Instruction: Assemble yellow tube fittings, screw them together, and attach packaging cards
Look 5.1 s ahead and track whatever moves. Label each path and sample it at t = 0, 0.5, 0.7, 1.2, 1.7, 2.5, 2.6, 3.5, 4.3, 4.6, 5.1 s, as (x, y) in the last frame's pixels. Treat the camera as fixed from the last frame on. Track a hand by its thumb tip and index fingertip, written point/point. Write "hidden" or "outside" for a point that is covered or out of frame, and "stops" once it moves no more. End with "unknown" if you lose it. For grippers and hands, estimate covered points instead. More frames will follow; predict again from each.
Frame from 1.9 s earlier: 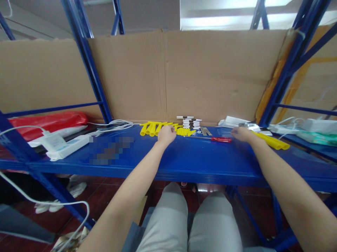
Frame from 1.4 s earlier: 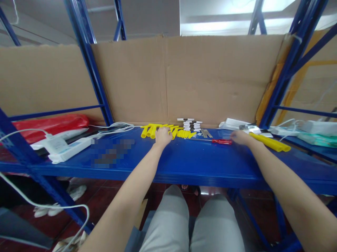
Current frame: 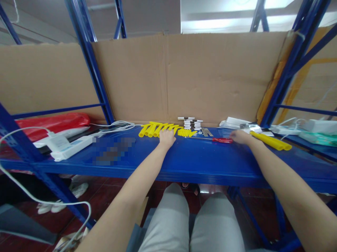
yellow T-shaped tube handle: (174, 131) (174, 131) (174, 131) (173, 129) (171, 126) (177, 123) (180, 123) (188, 129) (186, 140) (184, 142) (182, 142)
left hand: (173, 136)/(174, 134) (173, 135)/(173, 136) (174, 132)/(174, 134) (174, 130)/(172, 130) (170, 125)/(170, 122) (173, 122)/(173, 119) (176, 123)/(177, 120) (189, 131)/(190, 125) (188, 142)/(190, 137) stops
right hand: (231, 137)/(229, 139) (231, 137)/(229, 139) (230, 137)/(228, 139) (230, 137)/(229, 139) (231, 137)/(229, 139) (227, 129)/(224, 131) (223, 127)/(221, 127) (207, 133)/(206, 130) (205, 136)/(202, 136) (196, 140)/(197, 139) (215, 129)/(214, 129)

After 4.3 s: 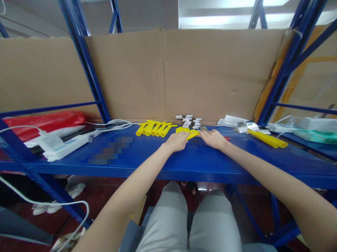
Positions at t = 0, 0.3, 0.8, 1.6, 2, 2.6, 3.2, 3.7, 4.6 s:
yellow T-shaped tube handle: (184, 139) (182, 141) (180, 140) (180, 140) (178, 139) (175, 139) stops
flat metal blade: (208, 131) (208, 131) (208, 131) (208, 131) (205, 124) (189, 133) (188, 130) (189, 133) (194, 124)
left hand: (186, 140)/(189, 135) (185, 141)/(190, 136) (185, 142)/(190, 137) (185, 140)/(189, 136) (184, 139)/(188, 135) (180, 139)/(185, 132) (179, 136)/(183, 129) (179, 140)/(184, 132) (179, 140)/(185, 133)
right hand: (203, 134)/(200, 134) (194, 138)/(195, 138) (213, 127)/(212, 127) (207, 131)/(209, 130) (206, 124)/(208, 126) (190, 136)/(194, 136) (190, 135)/(194, 136) (192, 138)/(195, 138) (193, 120)/(198, 121)

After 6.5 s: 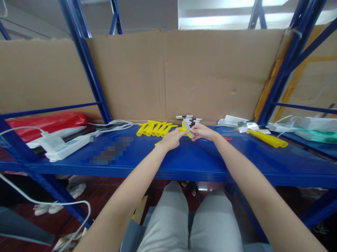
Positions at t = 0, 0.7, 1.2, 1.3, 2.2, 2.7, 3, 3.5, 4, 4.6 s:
yellow T-shaped tube handle: (174, 137) (173, 138) (173, 138) (173, 138) (177, 140) (177, 141) (178, 140) (177, 140) (163, 134) (164, 134)
flat metal blade: (189, 130) (187, 128) (188, 130) (188, 130) (194, 136) (194, 136) (195, 136) (194, 136) (177, 123) (177, 123)
left hand: (176, 137)/(188, 131) (177, 136)/(187, 130) (176, 137)/(187, 131) (176, 137)/(187, 132) (184, 140)/(193, 136) (184, 139)/(193, 134) (185, 140)/(193, 135) (184, 139)/(193, 134) (170, 131)/(175, 123) (171, 131)/(176, 123)
right hand: (186, 130)/(190, 131) (185, 133)/(190, 134) (186, 133)/(190, 135) (186, 134)/(190, 135) (188, 130)/(192, 132) (188, 130)/(192, 132) (188, 129)/(191, 132) (187, 129)/(191, 132) (195, 126)/(193, 128) (192, 133)/(188, 130)

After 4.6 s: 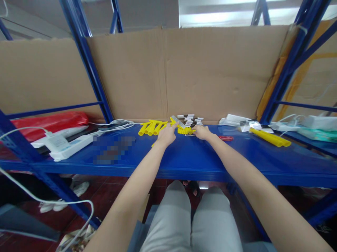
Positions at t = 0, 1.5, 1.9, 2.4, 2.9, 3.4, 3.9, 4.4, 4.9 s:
yellow T-shaped tube handle: (166, 134) (168, 135) (166, 135) (173, 138) stops
flat metal blade: (179, 122) (181, 123) (178, 123) (188, 132) (188, 134) (187, 133) (188, 133) hidden hidden
small yellow cover plate: (193, 131) (189, 130) (190, 130) (205, 121) (199, 130) (197, 132) (194, 132) stops
left hand: (172, 131)/(177, 122) (174, 131)/(179, 122) (172, 132)/(176, 122) (179, 137)/(187, 131) (179, 139)/(187, 132) (179, 139)/(187, 133) (179, 138)/(187, 132) (181, 138)/(187, 133) (179, 141)/(186, 135)
right hand: (194, 132)/(190, 130) (190, 131)/(187, 132) (193, 131)/(191, 132) (204, 116)/(203, 117) (195, 129)/(194, 127) (192, 130)/(197, 129) (192, 130)/(195, 130) stops

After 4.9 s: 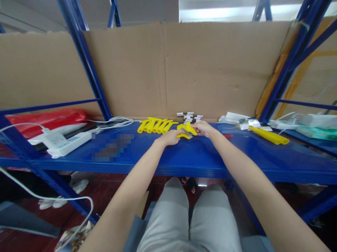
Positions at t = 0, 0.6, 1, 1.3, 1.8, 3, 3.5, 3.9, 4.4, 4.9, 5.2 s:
right hand: (189, 126)/(193, 127) (188, 127)/(193, 127) (188, 129)/(190, 130) (186, 131)/(187, 132) (184, 128)/(182, 130) (181, 129)/(181, 131) (185, 132)/(183, 132) (185, 132)/(182, 131) (186, 131)/(183, 132) stops

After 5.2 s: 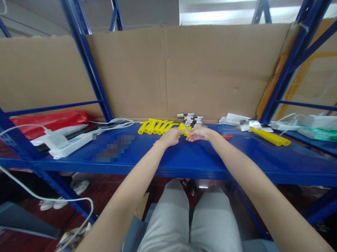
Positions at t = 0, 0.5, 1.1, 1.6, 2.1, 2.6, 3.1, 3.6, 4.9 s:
small yellow cover plate: (186, 132) (190, 135) (190, 135) (191, 135) (192, 136) (194, 136) (193, 136) (189, 134) (188, 132)
left hand: (179, 136)/(186, 131) (181, 138)/(189, 133) (181, 138)/(186, 131) (182, 137)/(186, 132) (183, 138)/(190, 134) (185, 139)/(191, 134) (184, 139)/(192, 134) (181, 137)/(187, 132) (180, 136)/(187, 132)
right hand: (185, 135)/(186, 135) (187, 131)/(188, 131) (184, 132)/(189, 131) (185, 132)/(189, 130) (186, 132)/(188, 131) (187, 127)/(190, 127) (187, 128)/(189, 128) (186, 134)/(186, 131) (185, 135)/(188, 133)

